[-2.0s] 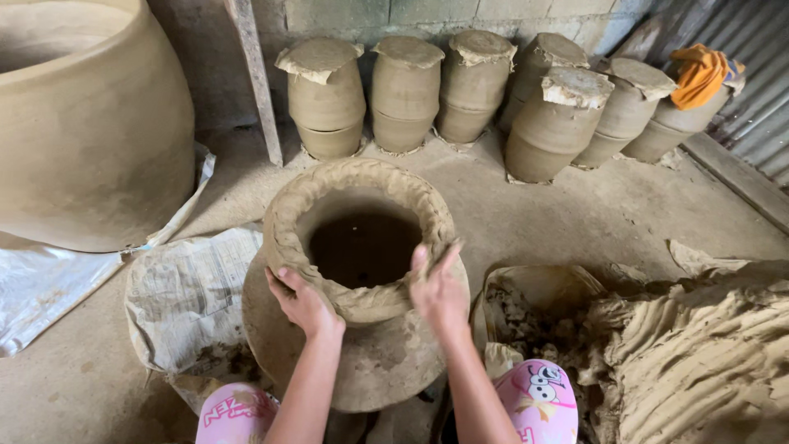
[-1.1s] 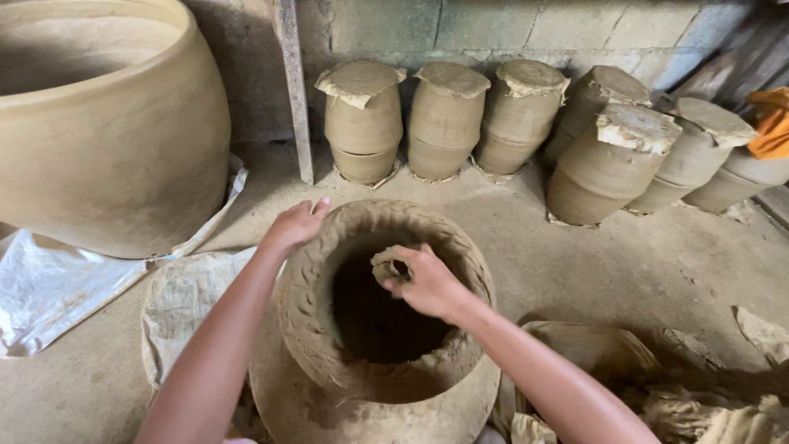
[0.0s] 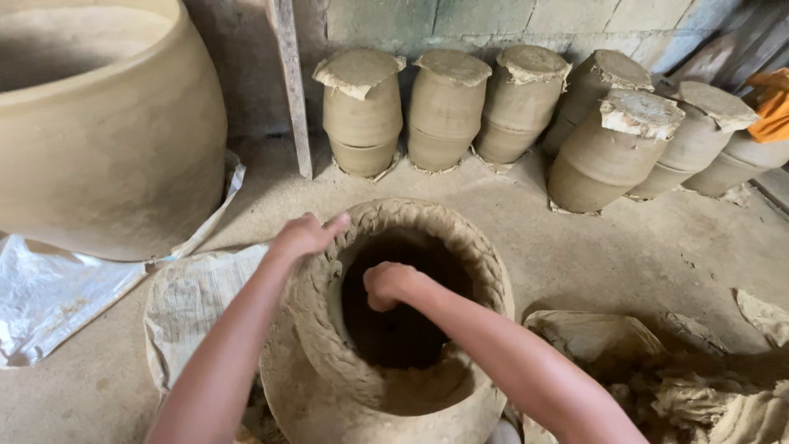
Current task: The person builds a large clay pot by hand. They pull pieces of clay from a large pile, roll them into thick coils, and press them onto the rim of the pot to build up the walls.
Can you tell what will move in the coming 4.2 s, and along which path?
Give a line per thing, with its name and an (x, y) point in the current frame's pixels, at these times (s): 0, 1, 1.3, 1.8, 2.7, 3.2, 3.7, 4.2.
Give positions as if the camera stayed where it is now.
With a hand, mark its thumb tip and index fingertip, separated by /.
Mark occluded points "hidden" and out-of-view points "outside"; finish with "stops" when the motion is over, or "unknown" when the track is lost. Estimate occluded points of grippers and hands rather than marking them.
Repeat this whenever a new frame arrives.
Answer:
wet clay pot with coiled rim: (399, 306) (408, 306) (393, 309) (389, 308) (392, 301) (385, 300) (387, 299) (394, 299)
round pottery turntable: (385, 355) (412, 329) (401, 336) (401, 349) (396, 353) (395, 355) (395, 356) (401, 352)
left hand: (353, 221)/(312, 232) (372, 237)/(359, 205) (382, 237)/(360, 212) (385, 237)/(372, 211) (410, 248)/(404, 189) (410, 224)/(410, 202) (424, 247)/(429, 192) (421, 238)/(429, 188)
right hand: (376, 300)/(376, 296) (463, 298)/(488, 254) (513, 253)/(532, 217) (452, 282)/(481, 242) (458, 293)/(479, 252) (469, 273)/(488, 225) (479, 291)/(503, 246) (451, 288)/(465, 241)

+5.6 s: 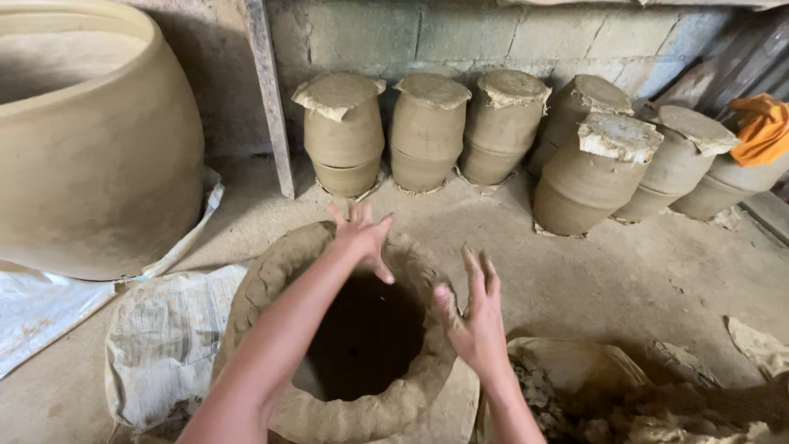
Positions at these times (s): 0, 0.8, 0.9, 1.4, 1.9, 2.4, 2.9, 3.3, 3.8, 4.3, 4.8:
wet clay pot with coiled rim: (340, 331) (344, 334) (342, 337) (340, 338) (345, 339) (349, 340) (341, 337) (339, 338) (346, 342) (353, 331) (356, 330)
round pottery turntable: (345, 380) (344, 381) (344, 385) (343, 385) (347, 388) (348, 388) (348, 383) (346, 386) (334, 423) (330, 390) (329, 384)
left hand: (372, 246)/(374, 216) (368, 253)/(371, 223) (369, 252)/(373, 220) (373, 266)/(369, 209) (379, 266)/(376, 208) (369, 261)/(379, 214) (382, 267)/(385, 227) (376, 256)/(384, 230) (334, 272)/(288, 187) (243, 408)/(250, 388) (237, 361)/(265, 333)
right hand: (437, 290)/(466, 251) (439, 319)/(482, 294) (456, 302)/(500, 272) (402, 320)/(447, 277) (450, 291)/(489, 252) (413, 321)/(458, 286) (454, 287)/(495, 256) (425, 316)/(459, 286) (418, 332)/(448, 291) (312, 316)/(297, 295) (295, 343)/(268, 327)

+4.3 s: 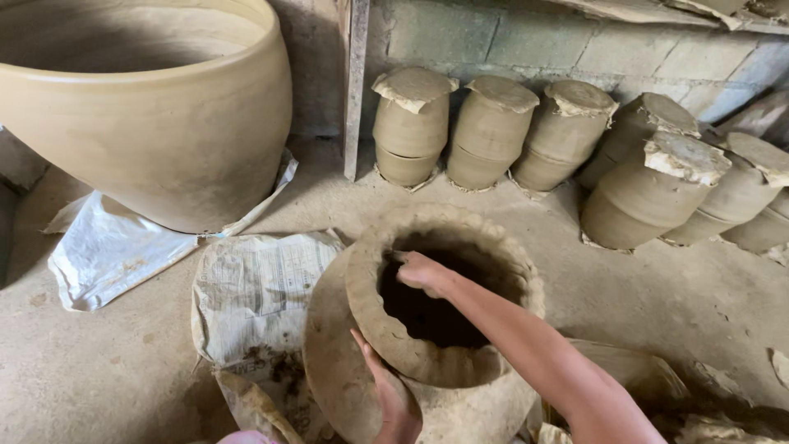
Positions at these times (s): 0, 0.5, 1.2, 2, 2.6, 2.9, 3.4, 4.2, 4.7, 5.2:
left hand: (361, 342)/(354, 331) (341, 307)/(361, 289) (309, 262)/(320, 270) (345, 282)/(376, 279) (359, 349)/(366, 343) (350, 334)/(375, 318) (354, 255)/(376, 255) (338, 309)/(367, 297) (301, 279)/(298, 280) (349, 304)/(362, 284)
right hand: (404, 279)/(387, 261) (394, 299)/(367, 283) (435, 331)/(394, 326) (428, 331)/(390, 325) (419, 334)/(384, 323) (414, 331)/(379, 314) (432, 345)/(400, 344) (418, 335)/(380, 323) (417, 335)/(400, 326) (386, 331)/(397, 318)

